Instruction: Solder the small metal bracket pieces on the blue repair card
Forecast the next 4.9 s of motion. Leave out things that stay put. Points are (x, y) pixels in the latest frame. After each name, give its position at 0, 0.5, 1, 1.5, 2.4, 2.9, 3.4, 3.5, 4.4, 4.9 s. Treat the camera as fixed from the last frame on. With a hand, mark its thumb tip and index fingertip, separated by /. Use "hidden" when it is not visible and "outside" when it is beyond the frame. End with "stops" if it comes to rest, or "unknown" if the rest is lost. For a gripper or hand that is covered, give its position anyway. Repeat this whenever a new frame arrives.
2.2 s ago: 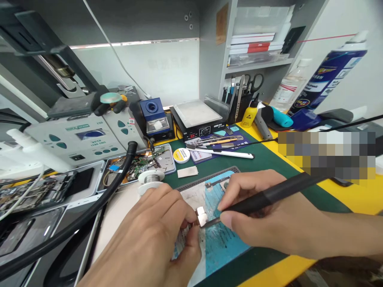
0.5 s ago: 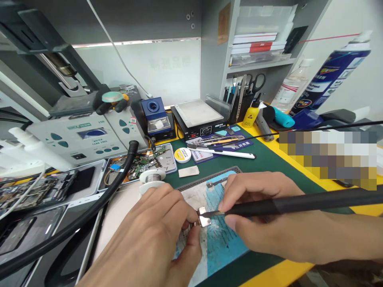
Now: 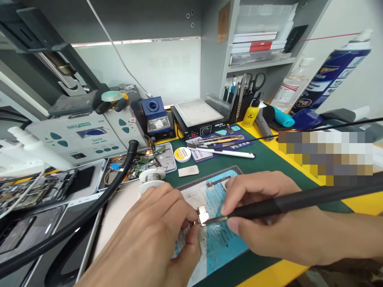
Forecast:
black soldering iron: (290, 202) (288, 197) (287, 195) (292, 205) (298, 221) (299, 221) (300, 219) (300, 212) (292, 192) (292, 192)
right hand: (229, 227)/(227, 222) (224, 223)/(230, 222) (225, 219)/(232, 218) (229, 218)/(235, 213) (234, 220)/(240, 224) (234, 220)/(240, 224) (236, 222)/(245, 223) (234, 221)/(243, 222) (231, 216)/(241, 214) (231, 215)/(240, 212)

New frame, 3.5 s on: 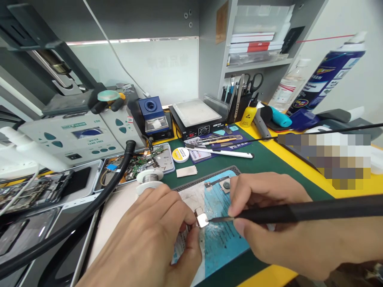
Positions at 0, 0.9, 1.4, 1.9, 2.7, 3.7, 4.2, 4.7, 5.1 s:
black soldering iron: (298, 212) (290, 192) (290, 192) (288, 189) (291, 188) (289, 195) (290, 196) (294, 197) (292, 198)
left hand: (184, 226)/(187, 236) (185, 225)/(189, 234) (185, 225)/(186, 235) (186, 225)/(190, 236) (185, 225)/(187, 237) (187, 224)/(191, 228) stops
right hand: (233, 222)/(242, 223) (230, 217)/(240, 215) (229, 216)/(239, 213) (227, 209)/(233, 208) (221, 212)/(221, 201) (221, 209)/(230, 210) (221, 211)/(233, 210) (227, 223)/(235, 214) (228, 226)/(235, 215)

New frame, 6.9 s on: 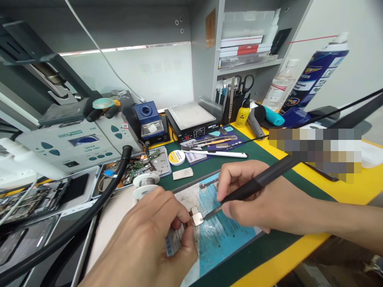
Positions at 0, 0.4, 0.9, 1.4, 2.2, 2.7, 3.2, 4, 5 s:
black soldering iron: (268, 176) (270, 179) (269, 178) (287, 218) (276, 187) (276, 189) (279, 200) (281, 211) (277, 199)
right hand: (227, 217)/(227, 204) (228, 219)/(228, 207) (226, 215)/(227, 203) (230, 227)/(231, 222) (223, 214)/(225, 204) (223, 216)/(224, 206) (228, 224)/(225, 212) (231, 223)/(228, 224) (223, 215)/(223, 211)

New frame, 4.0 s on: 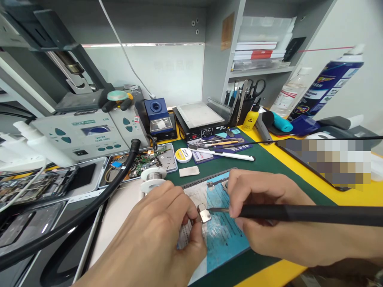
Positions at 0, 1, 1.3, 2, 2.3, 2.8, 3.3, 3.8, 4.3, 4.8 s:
black soldering iron: (295, 213) (291, 201) (285, 186) (289, 207) (290, 210) (290, 212) (290, 214) (290, 212) (289, 205) (288, 201)
right hand: (240, 223)/(239, 223) (233, 214)/(234, 209) (222, 197)/(217, 197) (227, 225)/(224, 212) (228, 226)/(225, 216) (229, 224)/(227, 220) (229, 227)/(227, 222) (230, 228)/(229, 223) (229, 229)/(233, 221) (229, 225)/(234, 215)

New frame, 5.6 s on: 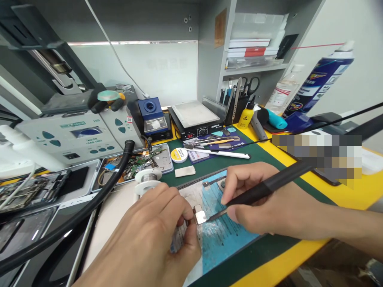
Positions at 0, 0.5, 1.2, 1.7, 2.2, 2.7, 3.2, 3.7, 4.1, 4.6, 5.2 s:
black soldering iron: (275, 182) (274, 181) (278, 185) (284, 191) (273, 163) (273, 152) (283, 153) (267, 139) (273, 137) (285, 137) (275, 140)
left hand: (184, 220)/(187, 229) (183, 221)/(187, 229) (183, 220)/(186, 229) (184, 221)/(187, 229) (186, 222)/(192, 228) (183, 227)/(191, 226) (179, 228)/(184, 225) (187, 228)/(189, 229) (188, 226)/(191, 223) (188, 225)/(192, 221) (188, 229)/(195, 224)
right hand: (231, 217)/(236, 210) (232, 216)/(234, 207) (228, 215)/(230, 201) (227, 218)/(229, 205) (224, 191)/(232, 192) (230, 182)/(232, 180) (233, 161)/(227, 172) (251, 162)/(241, 154) (258, 168)/(250, 159) (268, 173)/(265, 162) (241, 157)/(251, 186)

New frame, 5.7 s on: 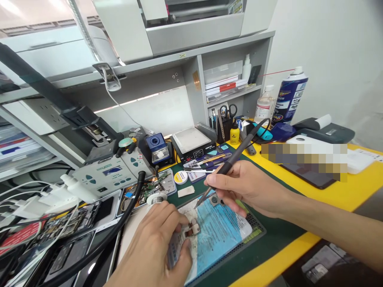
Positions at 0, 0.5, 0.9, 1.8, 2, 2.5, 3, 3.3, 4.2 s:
black soldering iron: (229, 163) (230, 162) (241, 149) (219, 154) (201, 162) (197, 160) (205, 153) (208, 154) (158, 173)
left hand: (183, 237)/(190, 236) (183, 239)/(189, 234) (182, 239)/(188, 233) (165, 218)/(167, 223) (164, 210)/(164, 218) (192, 238)/(194, 235) (186, 220)/(188, 218) (190, 223)/(191, 212) (154, 159)/(159, 164)
right hand: (205, 183)/(226, 200) (208, 176)/(225, 192) (222, 151)/(221, 162) (215, 174)/(225, 179) (197, 189)/(211, 191) (187, 178)/(202, 180) (194, 169)/(209, 171) (199, 172)/(212, 173) (223, 161)/(226, 162)

